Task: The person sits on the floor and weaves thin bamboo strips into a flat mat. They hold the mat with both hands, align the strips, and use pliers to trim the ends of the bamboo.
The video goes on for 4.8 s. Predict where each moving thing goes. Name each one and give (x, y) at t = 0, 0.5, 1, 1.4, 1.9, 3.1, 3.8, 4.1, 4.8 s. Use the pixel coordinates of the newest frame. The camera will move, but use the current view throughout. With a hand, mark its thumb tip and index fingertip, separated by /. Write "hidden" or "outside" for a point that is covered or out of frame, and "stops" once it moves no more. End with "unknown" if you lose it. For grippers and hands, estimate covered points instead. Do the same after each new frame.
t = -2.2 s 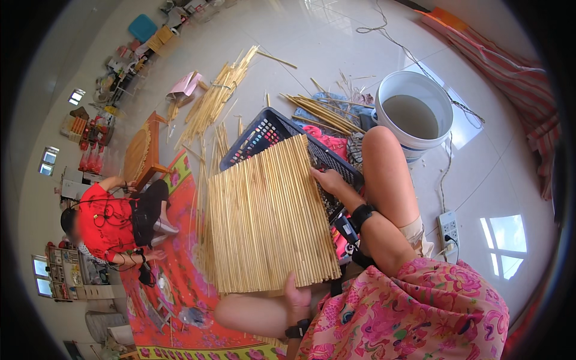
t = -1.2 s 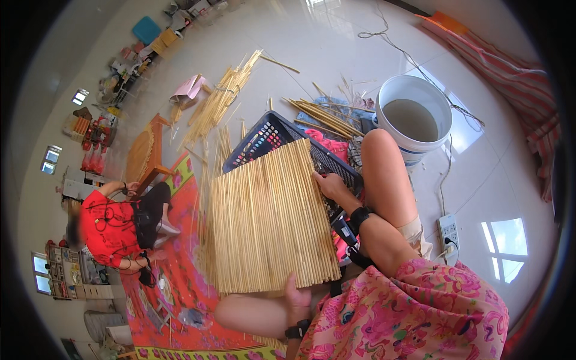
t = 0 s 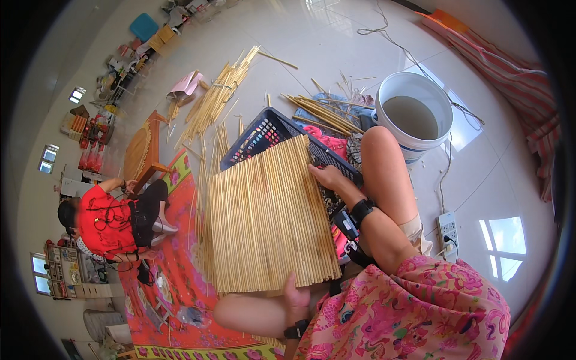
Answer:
square bamboo mat: (268, 220) (268, 220) (268, 220) (265, 222) (266, 220) (244, 197) (231, 248) (246, 236) (250, 192)
black-handled cutting pliers: (318, 166) (318, 166) (321, 170) (321, 176) (322, 186) (374, 210) (373, 238) (372, 250) (369, 227)
left hand: (291, 274)/(295, 264) (292, 275)/(296, 264) (291, 273)/(294, 263) (291, 271)/(294, 262) (291, 271)/(296, 262) (290, 243)/(291, 237) (292, 242)/(295, 234) (294, 242)/(298, 231) (304, 242)/(310, 233)
right hand: (310, 165)/(323, 177) (309, 164)/(324, 175) (313, 170)/(325, 180) (310, 183)/(317, 187) (309, 188)/(303, 190) (350, 235)/(340, 217) (332, 289)/(315, 264) (347, 266)/(334, 252) (348, 247)/(344, 205)

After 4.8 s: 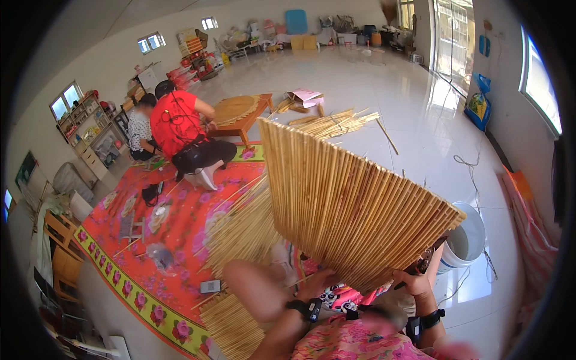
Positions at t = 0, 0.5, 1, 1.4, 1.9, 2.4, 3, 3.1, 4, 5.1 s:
square bamboo mat: (340, 207) (368, 205) (359, 205) (347, 213) (341, 222) (344, 233) (337, 237) (336, 236) (337, 232) (343, 229)
black-handled cutting pliers: (420, 265) (429, 254) (418, 255) (397, 256) (391, 253) (386, 267) (392, 278) (395, 274) (387, 276) (382, 283)
left hand: (331, 272)/(338, 270) (329, 274)/(332, 274) (316, 268)/(321, 268) (302, 265)/(313, 263) (292, 269)/(303, 266) (290, 262)/(291, 263) (283, 261)/(282, 261) (285, 264)/(281, 262) (286, 260)/(284, 265) (283, 266)/(293, 265)
right hand: (400, 273)/(415, 244) (402, 268)/(421, 234) (399, 261)/(402, 244) (382, 259)/(382, 251) (380, 254)/(379, 245) (374, 264)/(371, 258) (381, 280)/(379, 281) (383, 277)/(383, 278) (377, 276)/(375, 279) (382, 273)/(381, 277)

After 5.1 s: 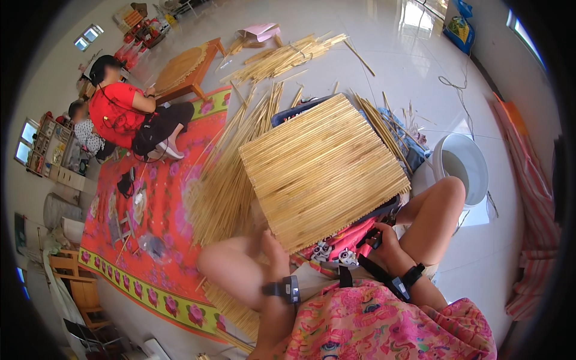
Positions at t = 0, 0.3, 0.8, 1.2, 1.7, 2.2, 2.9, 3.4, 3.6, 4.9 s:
square bamboo mat: (322, 173) (322, 172) (317, 168) (314, 166) (326, 164) (320, 161) (265, 128) (264, 128) (265, 126) (301, 155)
black-handled cutting pliers: (377, 234) (373, 236) (378, 225) (386, 221) (382, 223) (388, 222) (381, 229) (378, 227) (379, 225) (387, 213)
left hand: (263, 230)/(275, 224) (266, 233)/(274, 227) (264, 229)/(266, 229) (252, 223)/(248, 222) (327, 222)/(336, 222) (316, 206)/(326, 211) (244, 201)/(263, 181) (240, 203)/(260, 184) (241, 201)/(260, 182) (293, 191)/(296, 182)
right hand: (376, 222)/(375, 226) (376, 221)/(375, 224) (372, 220)/(369, 224) (376, 220)/(373, 224) (373, 223)/(368, 228) (380, 222)/(374, 226) (376, 221)/(370, 226) (375, 222)/(368, 228) (375, 222)/(368, 228) (381, 204)/(374, 207)

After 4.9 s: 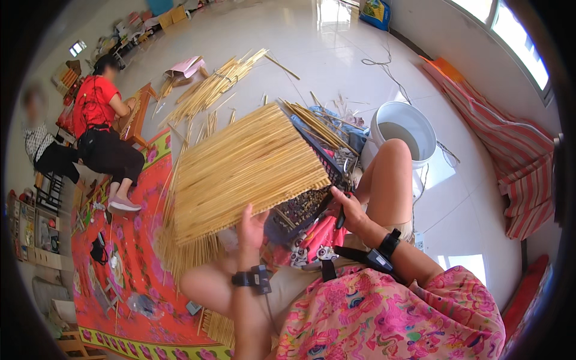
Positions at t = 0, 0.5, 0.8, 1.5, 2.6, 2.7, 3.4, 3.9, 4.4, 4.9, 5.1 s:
square bamboo mat: (245, 169) (257, 176) (263, 168) (265, 175) (279, 182) (276, 181) (265, 199) (269, 204) (266, 204) (264, 206) (260, 209)
black-handled cutting pliers: (344, 195) (345, 190) (349, 162) (362, 168) (370, 167) (367, 167) (354, 172) (336, 171) (331, 170) (326, 170) (322, 171)
left hand: (248, 205)/(248, 196) (278, 222)/(289, 220) (216, 233)/(221, 233) (234, 240)/(239, 235) (237, 226)/(245, 220) (237, 226)/(244, 220) (232, 252)/(241, 244) (236, 257)/(244, 250) (234, 261)/(242, 253) (235, 266)/(241, 257) (233, 269)/(239, 260)
right hand: (334, 189)/(329, 195) (342, 173)/(336, 175) (345, 154)/(337, 156) (358, 158)/(358, 163) (359, 162)/(359, 170) (358, 162)/(358, 170) (345, 168)/(343, 176) (329, 172)/(322, 178) (325, 169)/(326, 185) (320, 170)/(322, 185) (317, 171)/(319, 187)

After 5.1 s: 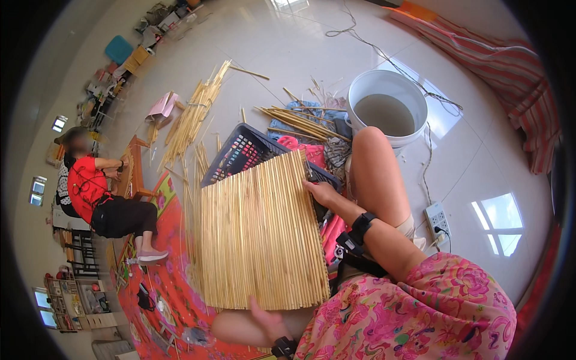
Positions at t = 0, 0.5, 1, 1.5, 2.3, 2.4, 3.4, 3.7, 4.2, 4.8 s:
right hand: (303, 181)/(314, 193) (298, 182)/(311, 193) (295, 182)/(311, 190) (294, 178)/(296, 190) (296, 187)/(310, 193) (296, 188)/(311, 192) (295, 185)/(311, 192) (295, 185)/(311, 191) stops

